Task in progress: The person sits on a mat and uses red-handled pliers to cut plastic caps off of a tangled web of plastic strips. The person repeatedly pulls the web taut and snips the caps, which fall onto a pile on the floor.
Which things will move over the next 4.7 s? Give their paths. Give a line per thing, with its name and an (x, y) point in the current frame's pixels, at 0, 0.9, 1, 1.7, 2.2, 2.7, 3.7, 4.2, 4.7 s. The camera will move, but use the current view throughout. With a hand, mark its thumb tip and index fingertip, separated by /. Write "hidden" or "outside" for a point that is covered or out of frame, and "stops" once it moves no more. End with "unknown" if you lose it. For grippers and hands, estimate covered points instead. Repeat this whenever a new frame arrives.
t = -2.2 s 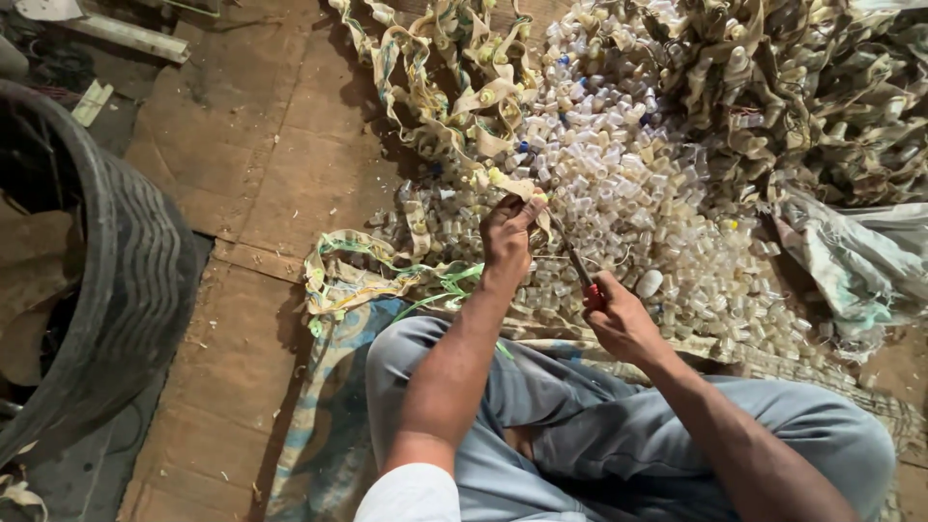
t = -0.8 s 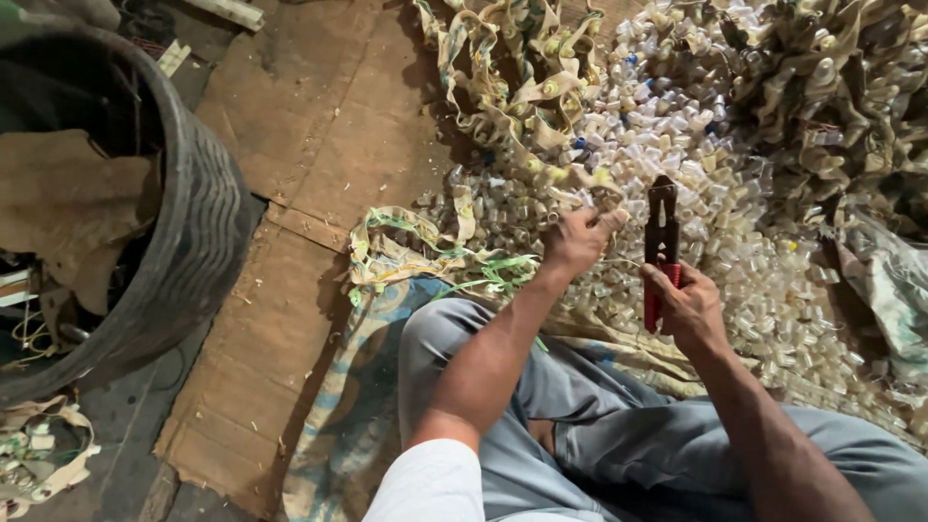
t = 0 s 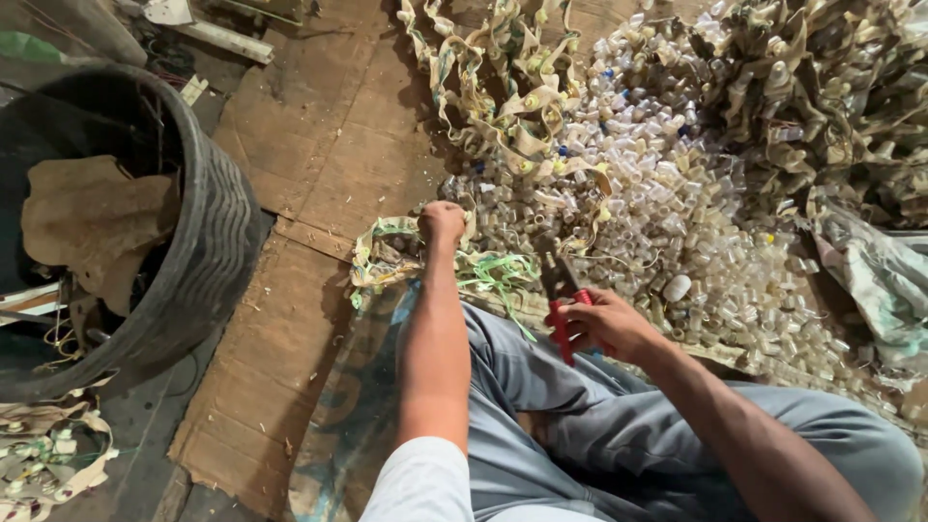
red-handled pliers: (563, 294) (514, 258) (511, 259) (526, 255) (536, 224) (544, 214) (551, 202) (561, 208) (542, 226)
left hand: (457, 212)/(460, 211) (473, 201)/(471, 196) (474, 203)/(475, 196) (485, 200)/(485, 203) (481, 202)/(475, 209) (484, 201)/(478, 212) (496, 201)/(495, 199) (497, 206)/(497, 200) (473, 191)/(477, 191)
right hand: (565, 308)/(559, 307) (518, 285)/(511, 274) (513, 281)/(504, 268) (529, 285)/(526, 278) (540, 250)/(538, 214) (533, 237)/(529, 199) (532, 221)/(539, 193) (546, 219)/(552, 201) (546, 245)/(553, 230)

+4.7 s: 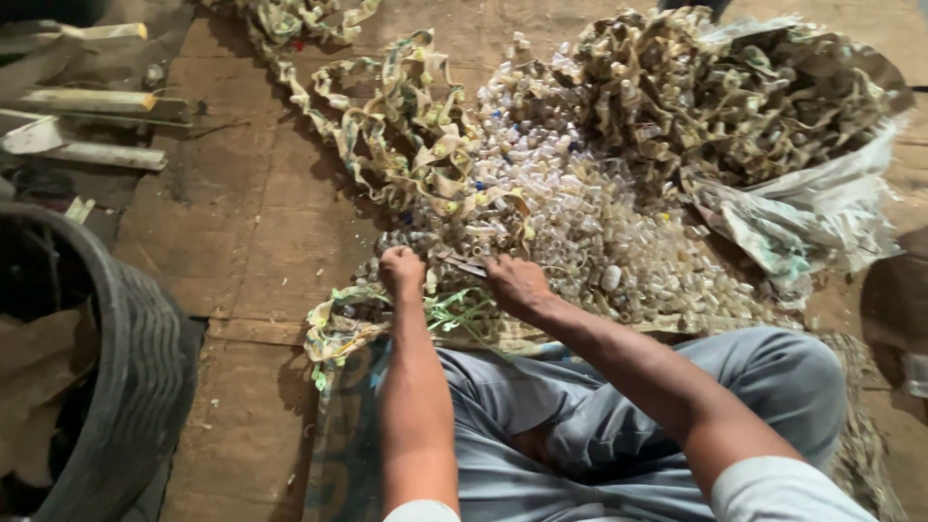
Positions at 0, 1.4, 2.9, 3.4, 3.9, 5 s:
red-handled pliers: (478, 268) (486, 302) (507, 240) (598, 171) (604, 203) (571, 258)
tangled web of beige plastic strips: (413, 148) (409, 150) (403, 140) (429, 148) (461, 159) (448, 154)
left hand: (404, 250)/(408, 250) (433, 251)/(432, 245) (350, 263)/(324, 257) (495, 255)/(479, 246) (410, 245)/(415, 243) (497, 263)/(476, 250)
right hand: (489, 284)/(491, 269) (719, 202)/(714, 204) (518, 263)/(523, 265) (578, 227)/(571, 220) (603, 247)/(594, 232) (586, 299)/(576, 293)

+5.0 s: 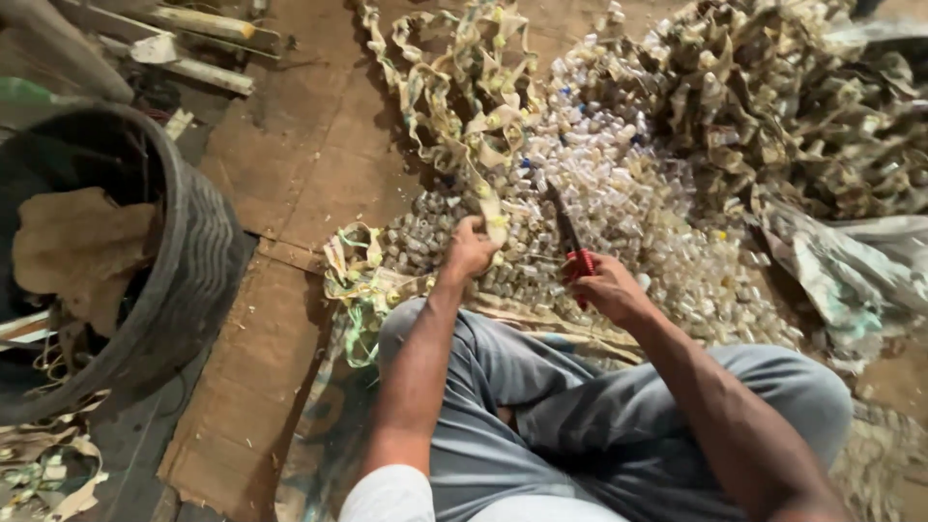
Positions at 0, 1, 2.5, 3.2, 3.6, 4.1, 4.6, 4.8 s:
red-handled pliers: (571, 244) (549, 258) stops
tangled web of beige plastic strips: (471, 119) (470, 99) stops
left hand: (502, 236)/(486, 220) (494, 201)/(491, 183) (508, 206)/(501, 193) (498, 198)/(497, 206) (496, 201)/(491, 212) (509, 203)/(505, 207) (514, 204)/(510, 213) (520, 206)/(518, 214)
right hand: (571, 287)/(564, 279) (559, 308)/(549, 288) (561, 295)/(551, 289) (547, 272)/(555, 292) (545, 275)/(539, 283) (553, 289)/(554, 293) (548, 292)/(550, 288) (548, 289)/(549, 287)

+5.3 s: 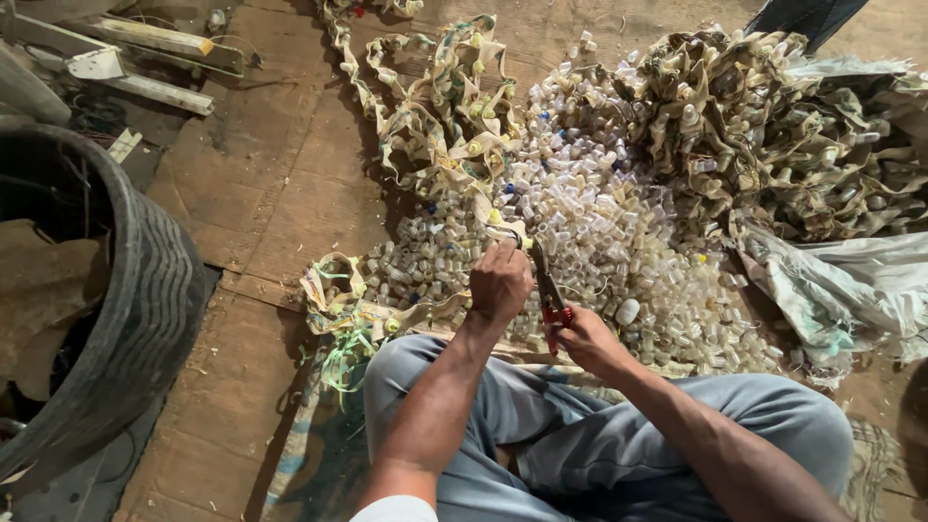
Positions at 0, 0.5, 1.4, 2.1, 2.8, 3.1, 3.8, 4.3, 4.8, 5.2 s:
red-handled pliers: (550, 294) (548, 295) (548, 287) (553, 294) (569, 292) (586, 279) (553, 295) (549, 291) (552, 283) (554, 282)
left hand: (518, 258)/(516, 270) (519, 254)/(517, 266) (509, 235)/(501, 243) (431, 211)/(421, 204) (465, 238)/(417, 234) (444, 245)/(443, 249) (500, 251)/(502, 235) (504, 254)/(505, 237) (517, 258)/(514, 237) (517, 258)/(517, 244)
right hand: (549, 326)/(544, 323) (545, 324)/(547, 320) (543, 312)/(559, 326) (548, 328)/(570, 347) (565, 319)/(557, 323) (577, 291)/(574, 291) (556, 321)/(553, 318) (549, 322)/(553, 327) (568, 325)/(550, 303) (554, 315)/(556, 309)

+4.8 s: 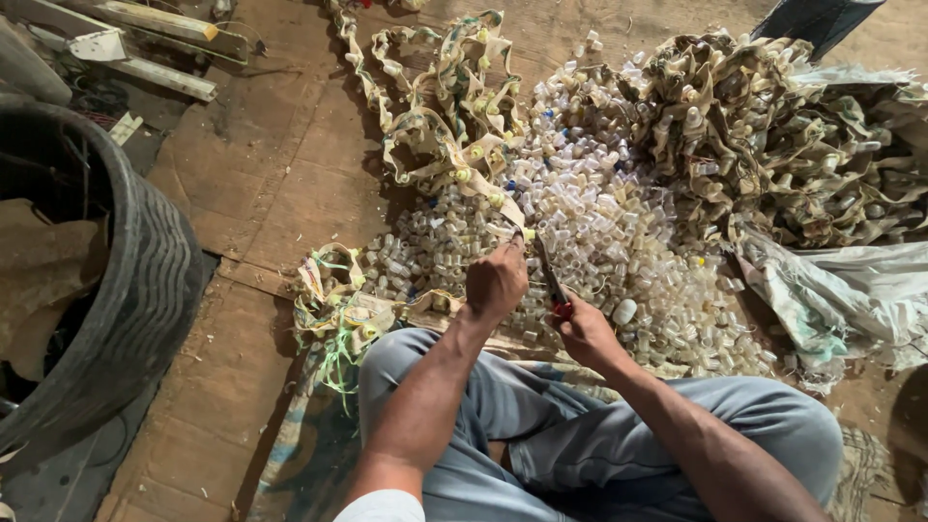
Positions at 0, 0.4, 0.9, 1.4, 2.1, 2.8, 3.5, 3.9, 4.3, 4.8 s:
red-handled pliers: (552, 283) (554, 282) (545, 283) (554, 293) (596, 266) (563, 289) (573, 285) (569, 287) (546, 289) (545, 288)
left hand: (519, 256)/(517, 235) (518, 256)/(519, 243) (492, 230)/(486, 238) (495, 238)/(497, 238) (570, 296)/(560, 297) (515, 244)/(512, 244) (512, 242)/(507, 238) stops
right hand: (567, 326)/(550, 303) (554, 315)/(556, 309) (542, 310)/(547, 324) (550, 310)/(542, 316) (574, 279)/(580, 281) (554, 300)/(552, 302) (572, 317)/(557, 281) (563, 322)/(552, 295) (565, 332)/(546, 291) (568, 336)/(546, 291)

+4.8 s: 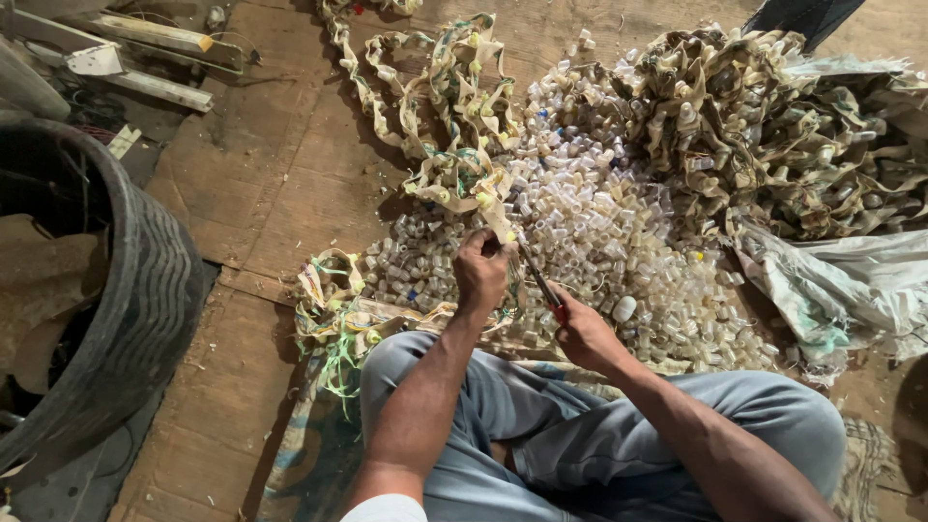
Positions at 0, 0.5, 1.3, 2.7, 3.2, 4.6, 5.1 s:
red-handled pliers: (542, 284) (544, 278) (555, 280) (573, 279) (557, 280) (543, 278) (570, 286)
left hand: (510, 244)/(497, 236) (521, 247)/(508, 237) (491, 252)/(498, 236) (515, 247)/(515, 254) (508, 239)/(510, 239) (506, 249)/(508, 244) (505, 257)/(504, 253)
right hand: (567, 331)/(544, 286) (550, 316)/(538, 287) (549, 298)/(543, 309) (564, 288)/(565, 287) (550, 296)/(545, 291) (555, 309)/(549, 290) (562, 292)/(571, 310)

